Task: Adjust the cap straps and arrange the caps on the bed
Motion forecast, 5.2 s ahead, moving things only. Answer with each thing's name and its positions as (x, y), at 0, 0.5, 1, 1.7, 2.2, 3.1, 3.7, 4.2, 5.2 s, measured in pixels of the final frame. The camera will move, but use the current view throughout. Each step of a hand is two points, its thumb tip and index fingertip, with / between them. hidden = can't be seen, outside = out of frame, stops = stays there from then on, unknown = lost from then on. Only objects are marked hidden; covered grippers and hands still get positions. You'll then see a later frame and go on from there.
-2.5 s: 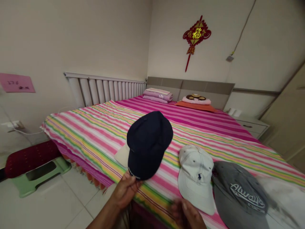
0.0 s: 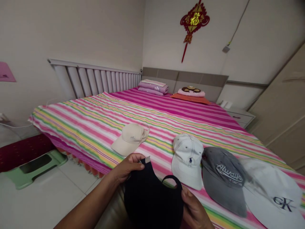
navy baseball cap: (152, 198) (148, 204) (154, 208) (156, 208) (154, 204) (154, 206) (154, 208) (154, 206) (153, 209)
left hand: (145, 167)/(147, 163) (150, 175)/(152, 165) (166, 180)/(166, 173) (166, 176)/(166, 169) (158, 166)/(161, 164) (161, 173)/(163, 168) (165, 179)/(165, 173) (162, 172)/(163, 170) (162, 174)/(166, 177)
right hand: (180, 194)/(174, 187) (195, 180)/(188, 184) (166, 173)/(168, 179) (172, 167)/(172, 180) (170, 170)/(172, 182) (167, 171)/(171, 185) (169, 177)/(174, 176) (168, 173)/(171, 177) (167, 180)/(173, 178)

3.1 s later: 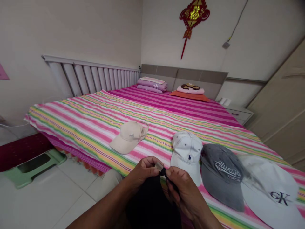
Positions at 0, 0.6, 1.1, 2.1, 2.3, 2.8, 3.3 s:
navy baseball cap: (152, 204) (153, 206) (153, 204) (151, 206) (151, 207) (151, 206) (159, 200)
left hand: (160, 171)/(162, 166) (164, 177)/(164, 170) (160, 170)/(162, 168) (160, 171)/(165, 175) (161, 171)/(164, 174) (158, 170)/(159, 163) (150, 162)/(156, 172)
right hand: (165, 169)/(169, 183) (168, 175)/(172, 174) (167, 171)/(169, 174) (165, 177)/(172, 175) (165, 177)/(171, 176) (167, 173)/(168, 177) (179, 161)/(179, 170)

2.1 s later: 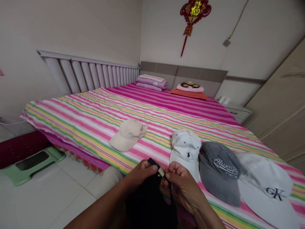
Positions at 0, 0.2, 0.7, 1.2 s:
navy baseball cap: (151, 202) (150, 203) (151, 202) (159, 197)
left hand: (160, 168)/(164, 172) (161, 168)/(163, 171) (157, 167)/(159, 161) (149, 160)/(155, 169)
right hand: (165, 174)/(171, 172) (164, 174)/(171, 173) (167, 170)/(167, 174) (178, 158)/(178, 167)

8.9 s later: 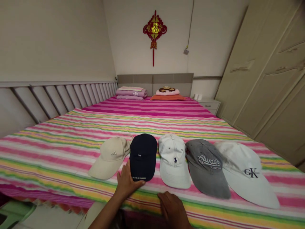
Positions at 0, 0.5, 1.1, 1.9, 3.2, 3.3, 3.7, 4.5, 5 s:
beige baseball cap: (110, 156) (110, 156) (110, 156) (110, 156) (112, 178) (118, 184) (159, 201) outside outside
left hand: (141, 180)/(129, 160) (141, 178)/(130, 158) (141, 179)/(132, 159) (115, 180)/(116, 178) (117, 223)/(121, 201) (127, 228)/(129, 209) (132, 215)/(136, 209) (136, 213)/(143, 203) (140, 204)/(152, 194)
right hand: (165, 201)/(158, 196) (165, 201)/(158, 197) (165, 201)/(158, 196) (165, 201)/(158, 196) (144, 199)/(136, 172) (150, 192)/(136, 170) (187, 193)/(178, 169) outside/(199, 202) (210, 228)/(196, 199)

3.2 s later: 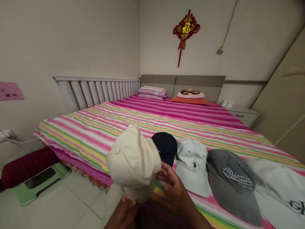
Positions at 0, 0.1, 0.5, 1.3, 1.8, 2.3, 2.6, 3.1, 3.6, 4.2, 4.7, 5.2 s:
beige baseball cap: (134, 163) (142, 169) (177, 195) outside outside outside outside outside outside outside outside outside
left hand: (136, 201)/(139, 185) (144, 209)/(146, 194) (149, 200)/(152, 196) (157, 197)/(163, 191) (160, 191)/(171, 186) (168, 183)/(174, 181) (167, 183)/(174, 180) (169, 185)/(173, 183) (173, 187)/(179, 185) (179, 187)/(178, 187) (182, 190)/(185, 187) (194, 196)/(193, 188)
right hand: (167, 186)/(158, 163) (175, 181)/(159, 160) (211, 194)/(200, 171) outside/(220, 212) outside/(217, 207) outside/(223, 228) outside/(212, 210) outside/(217, 218) outside/(214, 211) outside/(218, 224) (221, 222)/(210, 211) (203, 197)/(205, 206)

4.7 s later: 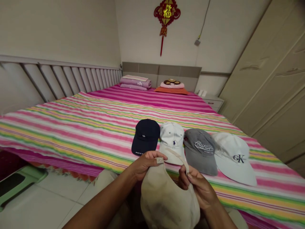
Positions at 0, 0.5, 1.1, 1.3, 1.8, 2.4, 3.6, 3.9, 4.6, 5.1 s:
beige baseball cap: (169, 197) (170, 198) (173, 201) (174, 201) (174, 202) (175, 202) (176, 205) (176, 206) (177, 206) (178, 207)
left hand: (162, 161)/(165, 159) (170, 162)/(170, 157) (176, 164)/(172, 161) (177, 171)/(175, 161) (169, 164)/(171, 161) (169, 162)/(169, 160) (172, 166)/(170, 161) (172, 169)/(171, 162) (173, 173)/(173, 165) (174, 175)/(174, 167)
right hand: (189, 175)/(182, 171) (176, 161)/(178, 167) (175, 163)/(182, 170) (177, 162)/(184, 171) (183, 157)/(181, 164) (185, 168)/(189, 176) (182, 168)/(185, 178) (179, 168)/(184, 176) stops

